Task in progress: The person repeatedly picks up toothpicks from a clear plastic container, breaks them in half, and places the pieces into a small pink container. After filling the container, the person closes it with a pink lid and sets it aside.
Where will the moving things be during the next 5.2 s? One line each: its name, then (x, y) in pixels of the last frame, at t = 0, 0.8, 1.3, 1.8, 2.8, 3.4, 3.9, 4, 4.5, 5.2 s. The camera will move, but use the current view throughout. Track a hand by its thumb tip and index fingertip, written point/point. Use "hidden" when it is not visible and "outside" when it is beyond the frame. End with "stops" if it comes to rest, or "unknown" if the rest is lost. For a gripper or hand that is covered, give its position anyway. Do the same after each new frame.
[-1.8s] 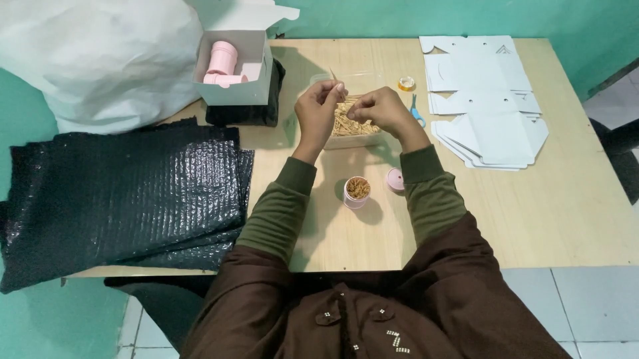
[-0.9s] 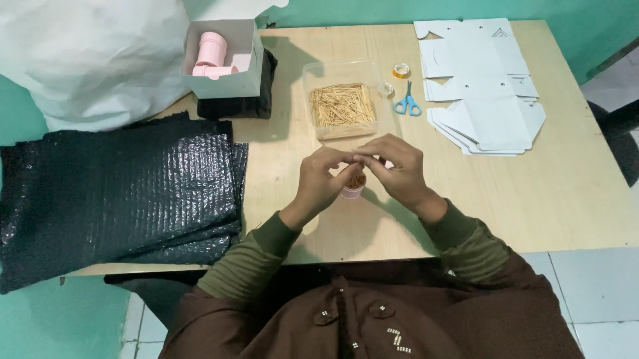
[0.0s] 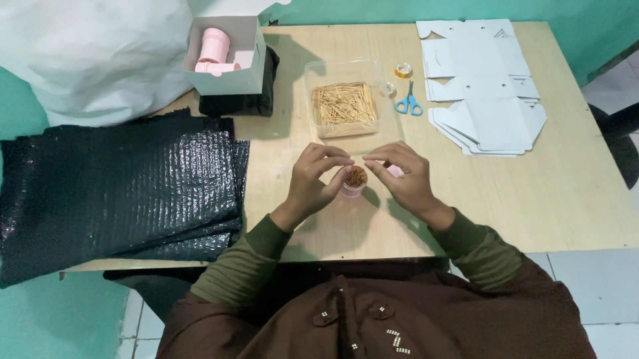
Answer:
small bunch of toothpicks: hidden hidden (345, 77) (344, 76) (355, 158) (355, 171) (356, 173) (357, 175) hidden hidden
left hand: (351, 166)/(351, 164) (337, 108)/(336, 109) (341, 77)/(336, 63) (350, 73)/(346, 67) (356, 150)/(357, 141) (353, 168)/(356, 166) (356, 172)/(355, 170) (356, 172)/(357, 165) (338, 100)/(344, 93) (336, 103)/(335, 100)
right hand: (365, 163)/(364, 158) (349, 99)/(351, 102) (344, 81)/(345, 79) (343, 85)/(345, 81) (352, 160)/(354, 155) (356, 166)/(350, 164) (354, 171)/(356, 161) (354, 169)/(357, 159) (359, 108)/(361, 102) (351, 99)/(353, 103)

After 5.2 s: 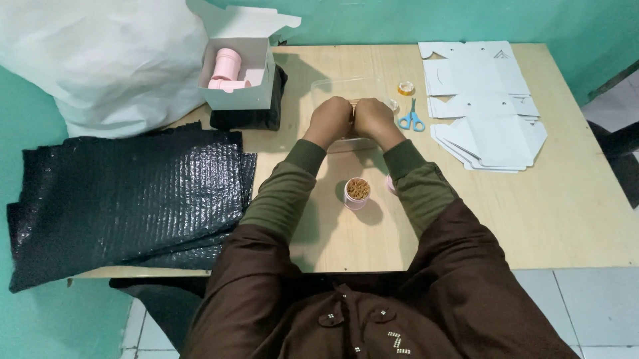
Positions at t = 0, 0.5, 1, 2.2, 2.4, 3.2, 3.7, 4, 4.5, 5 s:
small bunch of toothpicks: hidden (347, 107) (354, 105) (356, 186) (355, 189) hidden hidden hidden hidden hidden
left hand: (343, 123)/(342, 121) (340, 105)/(330, 83) (354, 109)/(336, 75) (358, 190)/(353, 153) (343, 187)/(346, 151) (349, 125)/(344, 113) (345, 110)/(352, 100) (341, 105)/(345, 90) (342, 100)/(336, 77) (361, 93)/(356, 88)
right hand: (358, 121)/(360, 123) (350, 108)/(351, 108) (353, 98)/(354, 96) (362, 184)/(355, 179) (360, 198)/(353, 190) (357, 114)/(359, 113) (358, 123)/(357, 126) (353, 125)/(353, 123) (352, 108)/(357, 108) (355, 105)/(356, 98)

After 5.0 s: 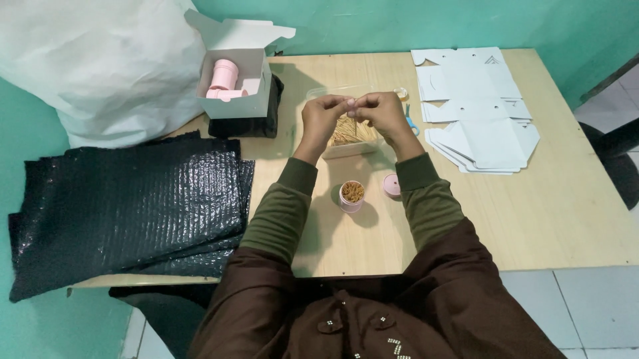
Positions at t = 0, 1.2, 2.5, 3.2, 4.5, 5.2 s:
small bunch of toothpicks: (352, 106) (355, 110) (363, 180) (359, 197) hidden hidden
left hand: (357, 102)/(352, 98) (353, 115)/(344, 84) (364, 180)/(358, 145) (355, 189)/(348, 153) (348, 147)/(349, 133) (345, 140)/(346, 137)
right hand: (351, 114)/(352, 108) (350, 101)/(353, 87) (370, 172)/(364, 168) (375, 194)/(360, 195) (368, 159)/(369, 144) (360, 139)/(360, 136)

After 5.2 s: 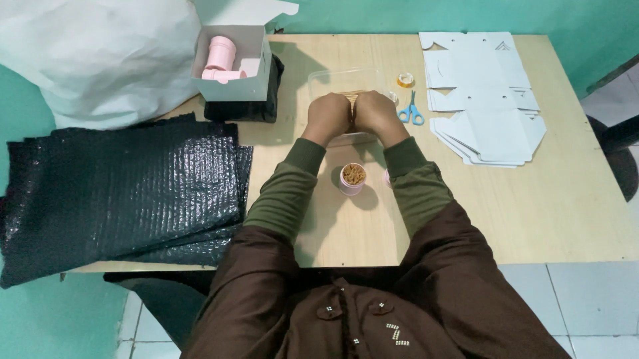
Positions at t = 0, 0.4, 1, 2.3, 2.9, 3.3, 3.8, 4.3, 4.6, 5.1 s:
small bunch of toothpicks: hidden (352, 104) (356, 92) (357, 87) (357, 90) (368, 124) (363, 173) (363, 176) (361, 179) hidden
left hand: (343, 121)/(344, 117) (346, 109)/(352, 95) (356, 90)/(352, 82) (359, 89)/(338, 54) (357, 88)/(344, 55) (370, 119)/(372, 102) (361, 169)/(364, 164) (357, 176)/(362, 172) (356, 176)/(360, 174) (345, 153)/(352, 149)
right hand: (359, 120)/(359, 117) (359, 118)/(357, 118) (357, 91)/(356, 88) (361, 77)/(350, 66) (365, 86)/(357, 67) (368, 129)/(380, 122) (368, 170)/(369, 164) (376, 168)/(371, 167) (372, 175)/(361, 169) (383, 170)/(367, 163)

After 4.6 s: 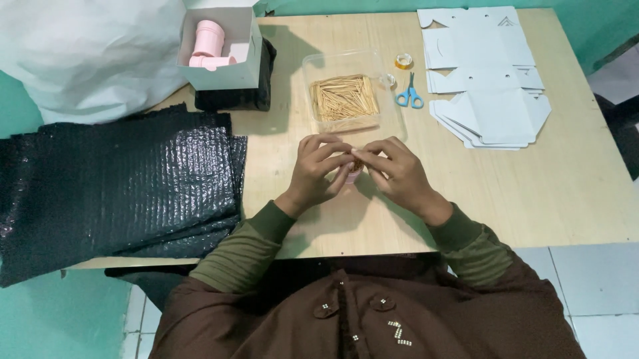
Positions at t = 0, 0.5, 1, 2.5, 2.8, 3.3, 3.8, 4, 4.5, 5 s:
small bunch of toothpicks: hidden hidden hidden (347, 83) (351, 97) (353, 161) (352, 163) hidden hidden hidden
left hand: (350, 160)/(355, 158) (338, 137)/(345, 132) (341, 104)/(343, 100) (349, 77)/(344, 73) (350, 99)/(346, 93) (352, 164)/(353, 158) (328, 127)/(334, 119) (329, 107)/(333, 99) (337, 100)/(337, 96) (336, 101)/(340, 99)
right hand: (367, 159)/(354, 152) (377, 153)/(361, 146) (356, 98)/(356, 98) (343, 89)/(346, 81) (353, 94)/(354, 82) (359, 159)/(353, 156) (365, 164)/(356, 164) (362, 137)/(358, 134) (356, 104)/(358, 99) (354, 103)/(356, 101)

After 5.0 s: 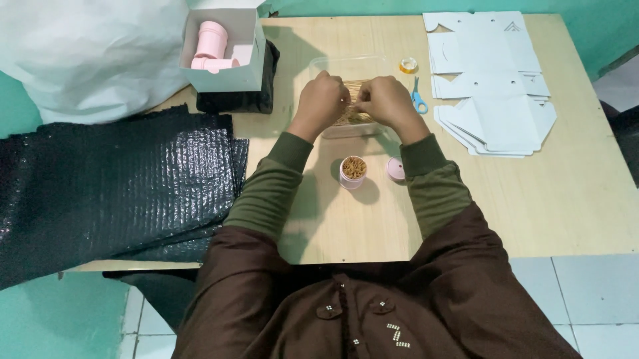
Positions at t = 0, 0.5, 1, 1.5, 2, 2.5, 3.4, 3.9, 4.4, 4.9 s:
small bunch of toothpicks: (352, 103) (356, 99) (347, 94) (353, 71) (354, 79) (360, 143) hidden hidden hidden hidden
small bunch of toothpicks: hidden hidden hidden hidden hidden hidden hidden hidden (355, 97) (362, 83)
left hand: (340, 104)/(344, 102) (345, 105)/(345, 104) (343, 100)/(346, 97) (347, 84)/(347, 82) (352, 81)/(352, 81) (363, 146)/(361, 138) (346, 141)/(351, 138) (347, 106)/(348, 102) (344, 103)/(343, 102) (357, 89)/(358, 84)
right hand: (358, 106)/(360, 105) (366, 106)/(362, 98) (384, 84)/(381, 82) (369, 70)/(366, 47) (353, 71)/(349, 63) (363, 136)/(365, 126) (369, 150)/(370, 145) (360, 100)/(360, 99) (363, 101)/(358, 102) (371, 90)/(369, 85)

